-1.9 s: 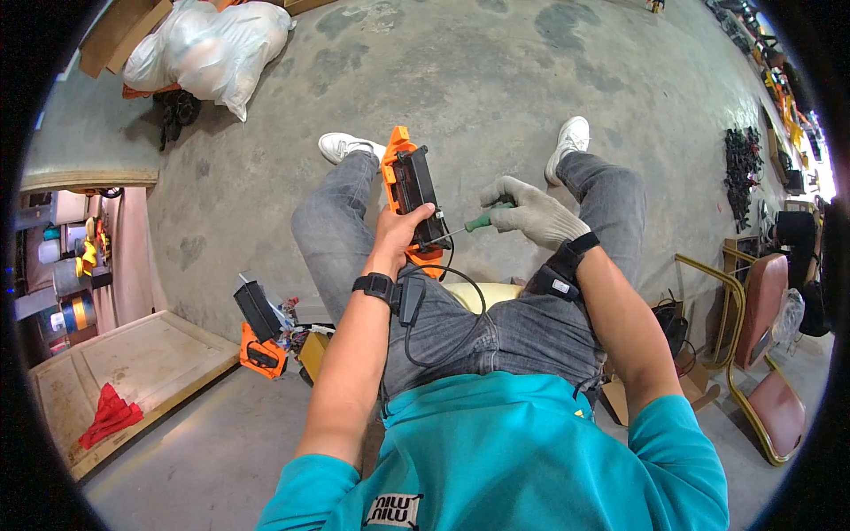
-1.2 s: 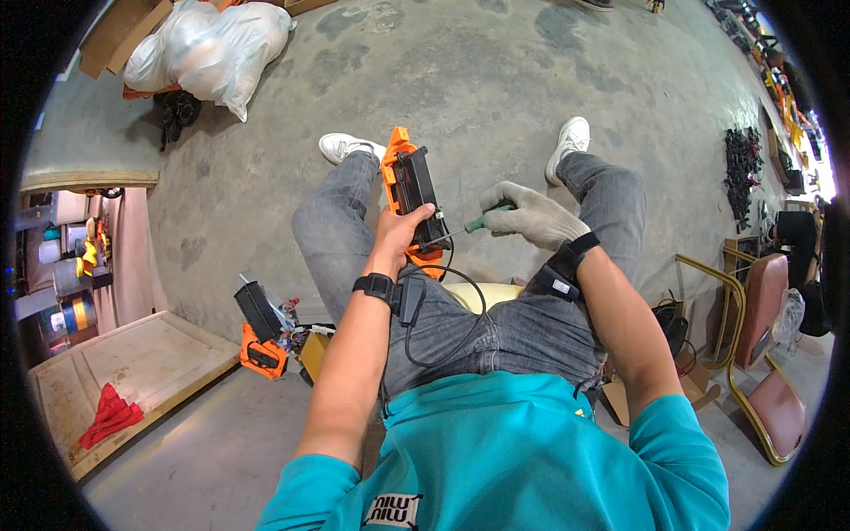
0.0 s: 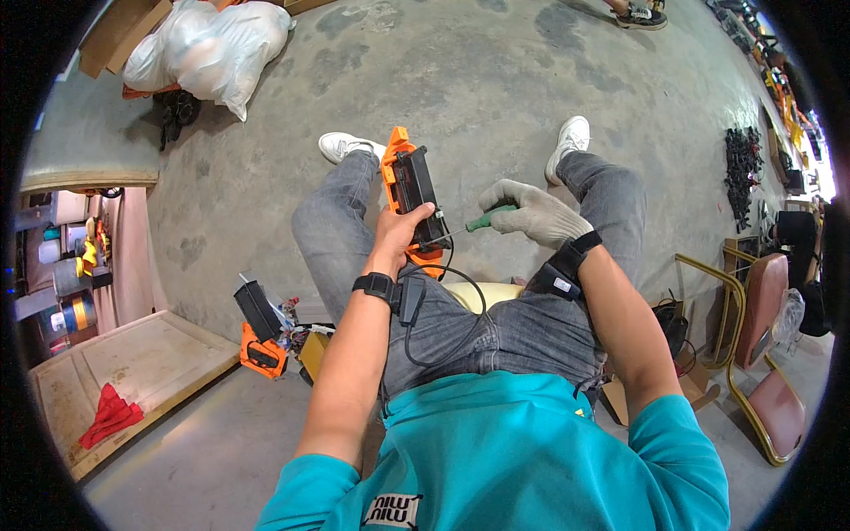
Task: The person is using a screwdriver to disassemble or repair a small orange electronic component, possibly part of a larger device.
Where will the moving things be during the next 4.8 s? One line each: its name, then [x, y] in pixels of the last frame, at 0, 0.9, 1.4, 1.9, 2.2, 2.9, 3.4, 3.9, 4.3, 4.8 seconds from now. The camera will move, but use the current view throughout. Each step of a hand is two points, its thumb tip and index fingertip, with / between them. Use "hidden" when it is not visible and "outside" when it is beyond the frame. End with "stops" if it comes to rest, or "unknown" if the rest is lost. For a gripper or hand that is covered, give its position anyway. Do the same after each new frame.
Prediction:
orange and black electronic device: [414, 198] [413, 197] [410, 198] [410, 197] [409, 197] [409, 197] [433, 136] [427, 132] [425, 181] [467, 201]
green-handled screwdriver: [471, 226] [474, 223] [479, 205] [475, 229] [476, 219] [477, 213] [501, 181] [504, 175] [508, 160] [519, 168]
left hand: [428, 207]/[420, 203] [427, 205]/[421, 202] [425, 202]/[420, 202] [424, 202]/[419, 203] [424, 202]/[419, 203] [425, 203]/[419, 203] [432, 181]/[393, 149] [436, 170]/[396, 136] [438, 195]/[429, 181] [474, 228]/[463, 191]
right hand: [488, 214]/[484, 209] [489, 213]/[486, 211] [497, 191]/[495, 204] [484, 210]/[491, 223] [484, 208]/[492, 219] [492, 199]/[492, 210] [518, 176]/[516, 189] [520, 173]/[519, 186] [510, 165]/[503, 175] [494, 186]/[495, 185]

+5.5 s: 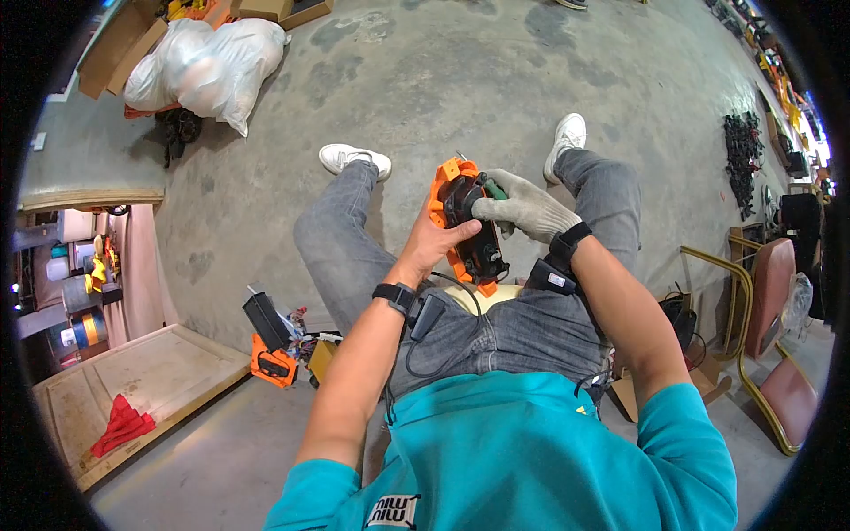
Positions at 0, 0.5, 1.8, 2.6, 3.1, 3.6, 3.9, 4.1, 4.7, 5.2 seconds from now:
orange and black electronic device: [467, 220] [427, 217] [424, 216] stops
green-handled screwdriver: [485, 181] [486, 180] [471, 204] [474, 207] [473, 202] [472, 202] [468, 198] [471, 202] [470, 199] [468, 195]
left hand: [477, 223]/[465, 191] [443, 212]/[412, 179] [435, 210]/[403, 173] [442, 214]/[410, 173] [437, 211]/[404, 175] stops
right hand: [474, 210]/[476, 187] [486, 189]/[480, 178] [476, 210]/[475, 213] [480, 209]/[480, 212] [490, 191]/[491, 195] [487, 191]/[492, 203] [488, 189]/[492, 190] [489, 184]/[489, 206] [488, 182]/[494, 196] [485, 187]/[489, 180]

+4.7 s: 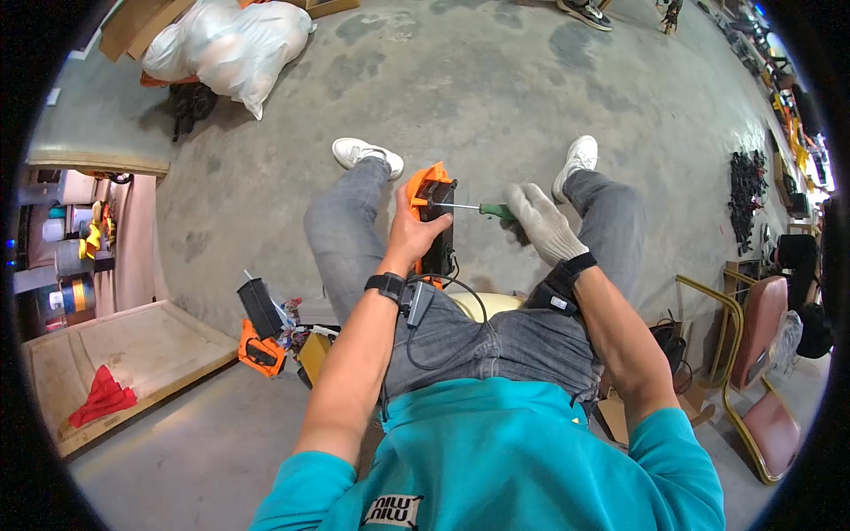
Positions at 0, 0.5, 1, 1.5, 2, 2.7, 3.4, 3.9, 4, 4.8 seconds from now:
right hand: [506, 194]/[509, 208] [503, 199]/[506, 193] [506, 200]/[508, 196] [506, 196]/[508, 204] [509, 200]/[504, 211] [510, 194]/[506, 198] [511, 196]/[508, 192] [512, 190]/[506, 191] [511, 192]/[506, 187] [510, 200]/[507, 201]

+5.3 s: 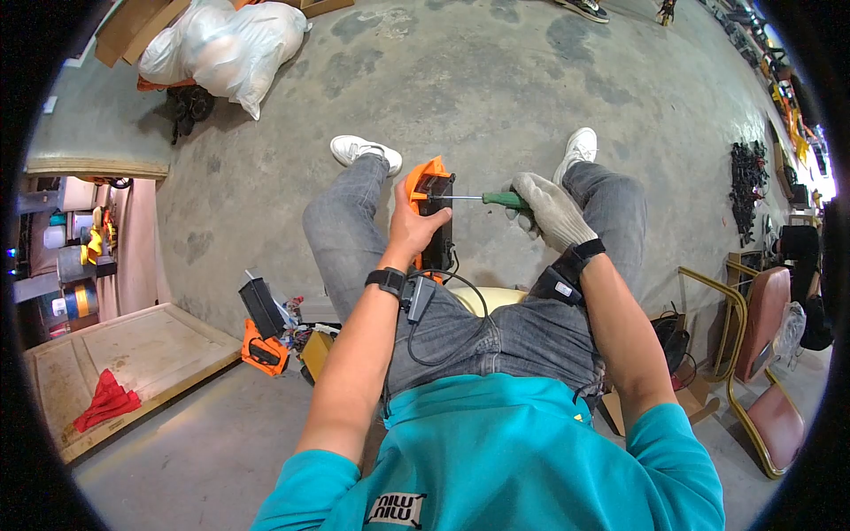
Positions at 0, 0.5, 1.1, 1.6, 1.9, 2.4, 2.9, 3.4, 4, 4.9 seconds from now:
orange and black electronic device: [433, 215] [432, 215] [434, 214] [436, 212] [433, 209] [427, 184] [429, 190] [499, 160] [497, 170] [443, 179]
green-handled screwdriver: [487, 198] [487, 199] [491, 194] [495, 198] [502, 189] [513, 180] [508, 188] [524, 206] [532, 172] [500, 194]
left hand: [447, 213]/[414, 174] [446, 212]/[414, 174] [450, 211]/[416, 173] [454, 213]/[415, 178] [448, 213]/[409, 174] [443, 196]/[403, 159] [449, 199]/[403, 162] [514, 192]/[477, 115] [481, 194]/[456, 176] [462, 208]/[442, 187]
right hand: [510, 191]/[506, 197] [509, 193]/[505, 195] [510, 185]/[507, 176] [517, 191]/[510, 178] [527, 178]/[518, 175] [538, 173]/[529, 181] [506, 198]/[500, 200] [521, 164]/[486, 186] [502, 176]/[493, 179] [484, 205]/[491, 209]

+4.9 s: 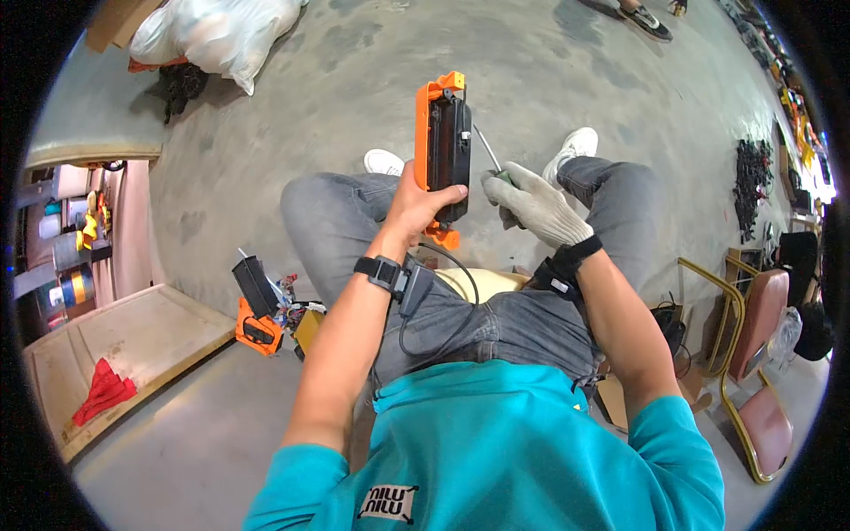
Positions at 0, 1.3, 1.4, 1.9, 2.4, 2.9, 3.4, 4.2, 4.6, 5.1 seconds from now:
orange and black electronic device: [442, 157] [408, 148] [409, 147] [411, 146] [405, 148] [404, 150] [408, 153] stops
green-handled screwdriver: [502, 175] [478, 213] [479, 213] [479, 217] [476, 216] [476, 211] stops
left hand: [462, 189]/[441, 166] [433, 177]/[408, 164] [433, 176]/[408, 162] [435, 177]/[405, 162] [429, 180]/[419, 174] [423, 179]/[407, 175] [431, 184]/[401, 177] stops
right hand: [486, 187]/[492, 191] [491, 220]/[486, 212] [492, 218]/[487, 213] [487, 215]/[493, 233] [483, 220]/[482, 204] [492, 197]/[502, 189] [499, 193]/[504, 189] [495, 201]/[496, 183] [498, 197]/[499, 192] [497, 199]/[496, 196]

